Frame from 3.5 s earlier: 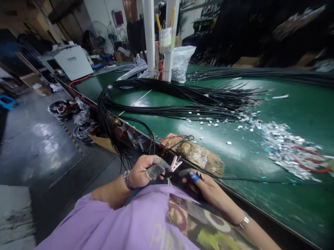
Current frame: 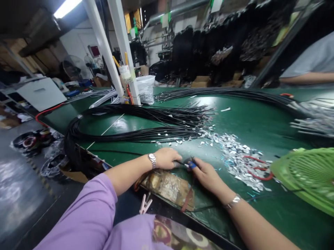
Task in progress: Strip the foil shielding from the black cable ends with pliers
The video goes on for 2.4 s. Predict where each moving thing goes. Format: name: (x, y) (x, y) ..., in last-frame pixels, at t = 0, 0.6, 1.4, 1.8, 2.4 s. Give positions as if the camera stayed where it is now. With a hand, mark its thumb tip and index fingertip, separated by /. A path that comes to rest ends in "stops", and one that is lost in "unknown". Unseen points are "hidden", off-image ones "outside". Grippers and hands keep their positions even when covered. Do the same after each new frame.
single black cable: (130, 153) (123, 153) (132, 153) (132, 153) (120, 155)
left hand: (180, 165)/(177, 166) (180, 141)/(179, 147) (180, 151)/(180, 152) (181, 151)/(180, 150) (186, 149)/(177, 153)
right hand: (188, 162)/(189, 169) (187, 157)/(184, 163) (186, 155)/(185, 163) (186, 154)/(188, 165) (185, 156)/(183, 163)

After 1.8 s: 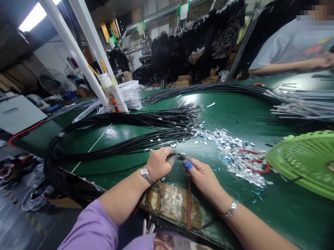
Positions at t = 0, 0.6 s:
single black cable: (124, 169) (110, 175)

